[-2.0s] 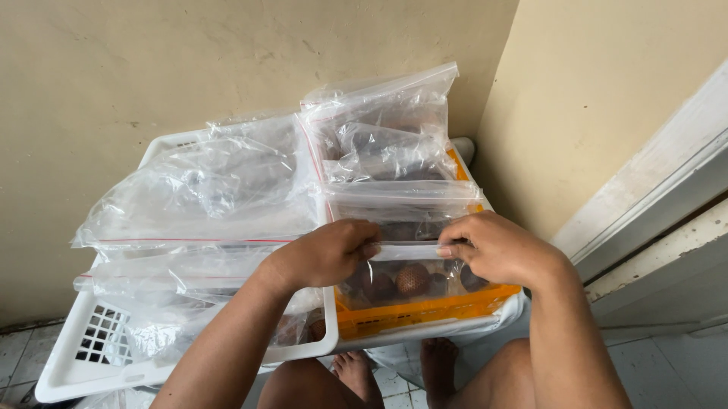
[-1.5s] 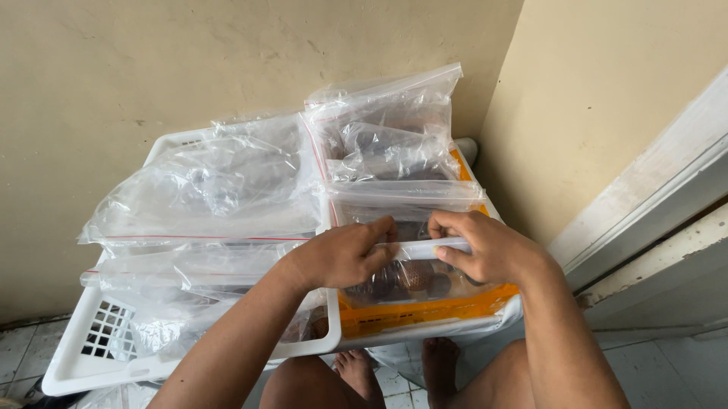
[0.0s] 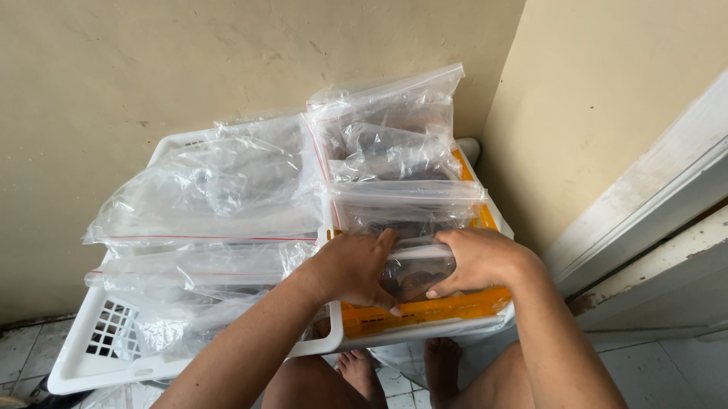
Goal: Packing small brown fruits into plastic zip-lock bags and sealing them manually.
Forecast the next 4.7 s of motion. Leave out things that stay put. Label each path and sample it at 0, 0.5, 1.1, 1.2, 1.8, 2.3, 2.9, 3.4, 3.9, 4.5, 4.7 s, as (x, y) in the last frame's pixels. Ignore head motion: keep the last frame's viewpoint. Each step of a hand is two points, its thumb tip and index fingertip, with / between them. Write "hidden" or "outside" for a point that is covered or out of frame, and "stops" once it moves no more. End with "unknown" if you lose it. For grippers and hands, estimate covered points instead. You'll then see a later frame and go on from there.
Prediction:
zip-lock bag of fruit with red stripe: (414, 270) (418, 257) (389, 96) (386, 99) (380, 102) stops
clear zip-lock bag of fruit: (407, 209) (407, 209) (407, 209) (407, 209) (407, 209) (405, 197) (400, 188) (404, 175) (407, 182) (411, 187) (407, 189)
left hand: (402, 315)/(389, 249) (390, 293)/(399, 232) (351, 131)/(364, 66) (348, 133)/(360, 82) (389, 184)/(386, 145) (371, 262)/(388, 186) (375, 201)/(395, 155) (364, 194)/(378, 145) (377, 213)/(386, 140) (372, 202)/(387, 145) (371, 211)/(385, 148)
right hand: (432, 298)/(439, 252) (440, 282)/(443, 233) (414, 125)/(411, 48) (407, 129)/(395, 70) (405, 220)/(411, 148) (430, 252)/(414, 188) (430, 210)/(403, 159) (419, 192)/(435, 131) (415, 209)/(441, 132) (428, 187)/(445, 164) (407, 205)/(426, 139)

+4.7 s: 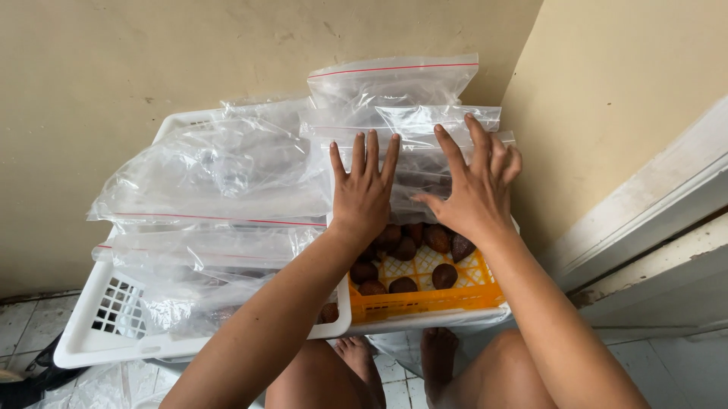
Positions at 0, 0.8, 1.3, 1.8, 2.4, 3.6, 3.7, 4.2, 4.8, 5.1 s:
clear zip-lock bag of fruit: (416, 180) (409, 180) (404, 184) (404, 192) (416, 196) stops
empty clear zip-lock bag: (210, 173) (210, 173) (210, 173) (210, 173) (225, 181) (162, 236) (177, 228) (302, 240) (276, 225) (263, 216)
left hand: (376, 201)/(395, 137) (377, 195)/(388, 143) (369, 201)/(387, 152) (392, 210)/(386, 163) (241, 231)/(224, 208) (252, 274)/(214, 264) (228, 268)/(202, 256) (220, 285)/(191, 298) (199, 277)/(187, 266) (214, 248)/(199, 250)
right hand: (414, 196)/(438, 129) (429, 203)/(414, 143) (422, 221)/(414, 150) (409, 214)/(413, 156) (281, 219)/(275, 185) (248, 340)/(212, 224) (281, 304)/(246, 231) (415, 180)/(444, 212) (395, 242)/(385, 224) (349, 241)/(359, 218)

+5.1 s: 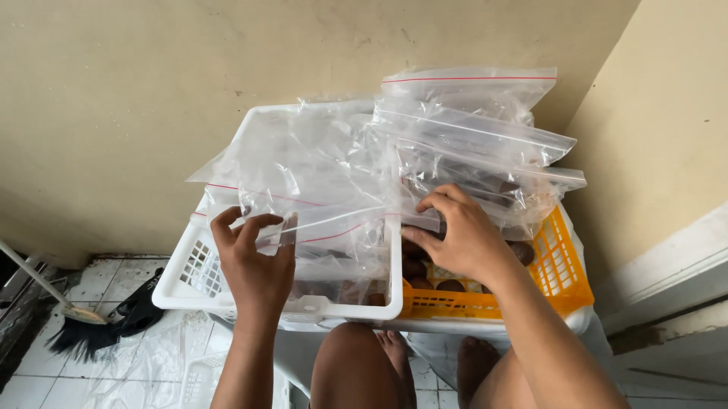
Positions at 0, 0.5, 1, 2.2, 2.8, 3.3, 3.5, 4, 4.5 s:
empty clear zip-lock bag: (336, 199) (348, 196) (352, 206) (334, 217) (322, 212) (331, 204) (340, 220) (320, 221) (350, 212)
left hand: (289, 223)/(277, 223) (279, 232)/(261, 223) (272, 230)/(275, 240) (266, 230)/(263, 224) (204, 249)/(223, 247) (245, 230)/(232, 233) (257, 235)/(257, 220) (205, 245)/(207, 239) (305, 273)/(287, 263)
right hand: (409, 233)/(419, 212) (458, 173)/(457, 168) (450, 204)/(444, 203) (414, 183)/(409, 194) (399, 234)/(414, 220) (428, 207)/(434, 200) (422, 201)/(423, 195) (435, 220)/(429, 231) (444, 190)/(447, 194)

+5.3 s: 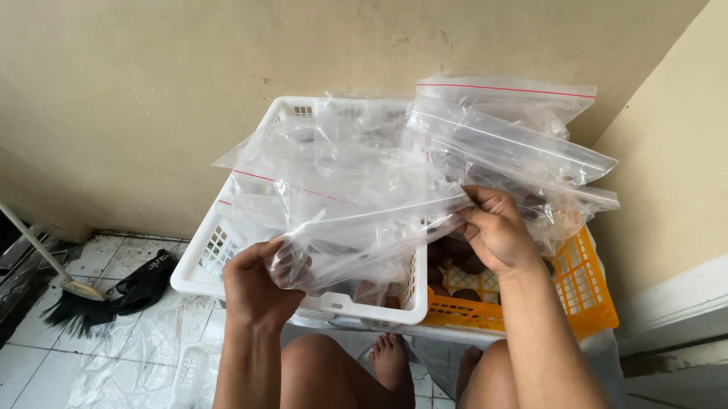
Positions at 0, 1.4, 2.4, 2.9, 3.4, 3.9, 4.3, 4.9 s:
empty clear zip-lock bag: (370, 218) (369, 205) (379, 219) (386, 201) (381, 208) (373, 225) (383, 204) (376, 228)
left hand: (277, 247)/(286, 243) (282, 216)/(265, 208) (260, 221)/(271, 222) (307, 221)/(307, 223) (290, 224)/(289, 237) (295, 253)/(282, 229) (289, 216)/(284, 213) (279, 244)/(276, 241)
right hand: (456, 202)/(451, 196) (457, 203)/(476, 198) (485, 207)/(472, 206) (467, 175)/(476, 199) (459, 205)/(458, 194) (484, 240)/(465, 213) (466, 193)/(498, 171) (464, 216)/(460, 213)

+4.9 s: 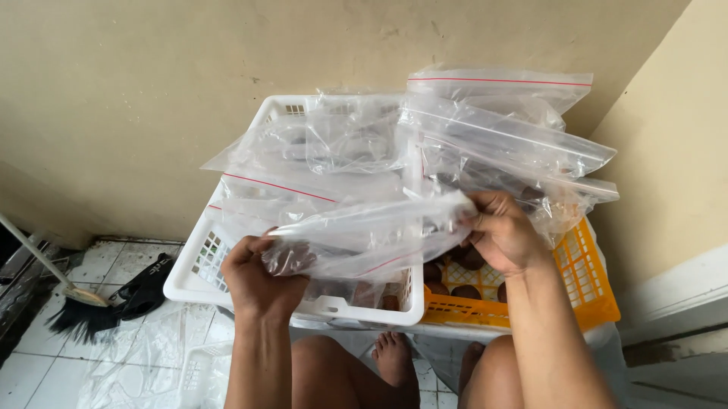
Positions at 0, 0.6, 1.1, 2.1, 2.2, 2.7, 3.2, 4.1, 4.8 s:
empty clear zip-lock bag: (370, 229) (361, 223) (374, 204) (357, 188) (353, 183) (347, 192) (347, 188) (352, 200) (352, 200)
left hand: (271, 250)/(268, 247) (257, 246)/(245, 250) (286, 219)/(269, 211) (311, 215)/(320, 175) (304, 216)/(310, 174) (295, 210)/(298, 166) (281, 216)/(298, 171) (320, 209)/(305, 184) (454, 278)/(457, 286)
right hand: (459, 213)/(455, 211) (432, 232)/(445, 227) (447, 199)/(463, 189) (384, 190)/(381, 151) (387, 208)/(382, 145) (398, 175)/(399, 167) (418, 171)/(403, 154) (417, 190)/(411, 175) (504, 270)/(487, 255)

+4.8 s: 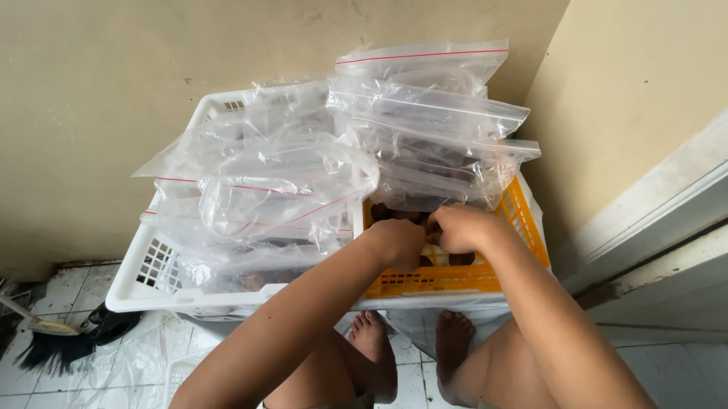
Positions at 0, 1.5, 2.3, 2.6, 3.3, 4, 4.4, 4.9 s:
empty clear zip-lock bag: (289, 191) (289, 191) (289, 191) (289, 191) (289, 191) (269, 181) (284, 178) (284, 178)
small brown fruit: hidden hidden hidden (428, 256) (390, 169) (300, 169) stops
small brown fruit: hidden (420, 236) (423, 200) (429, 210) (328, 210) (284, 199) (282, 191) (431, 223)
left hand: (405, 255)/(408, 262) (405, 244)/(405, 262) (432, 209)/(420, 203) (435, 206)/(432, 210) (331, 215)/(331, 186) (286, 199)/(282, 186) (300, 187)/(290, 176) (393, 245)/(406, 238)
right hand: (447, 241)/(434, 228) (418, 258)/(418, 224) (414, 275)/(425, 256) (418, 268)/(428, 252) (395, 166)/(380, 147) (311, 188)/(288, 145) (306, 217)/(275, 171) (422, 239)/(418, 219)

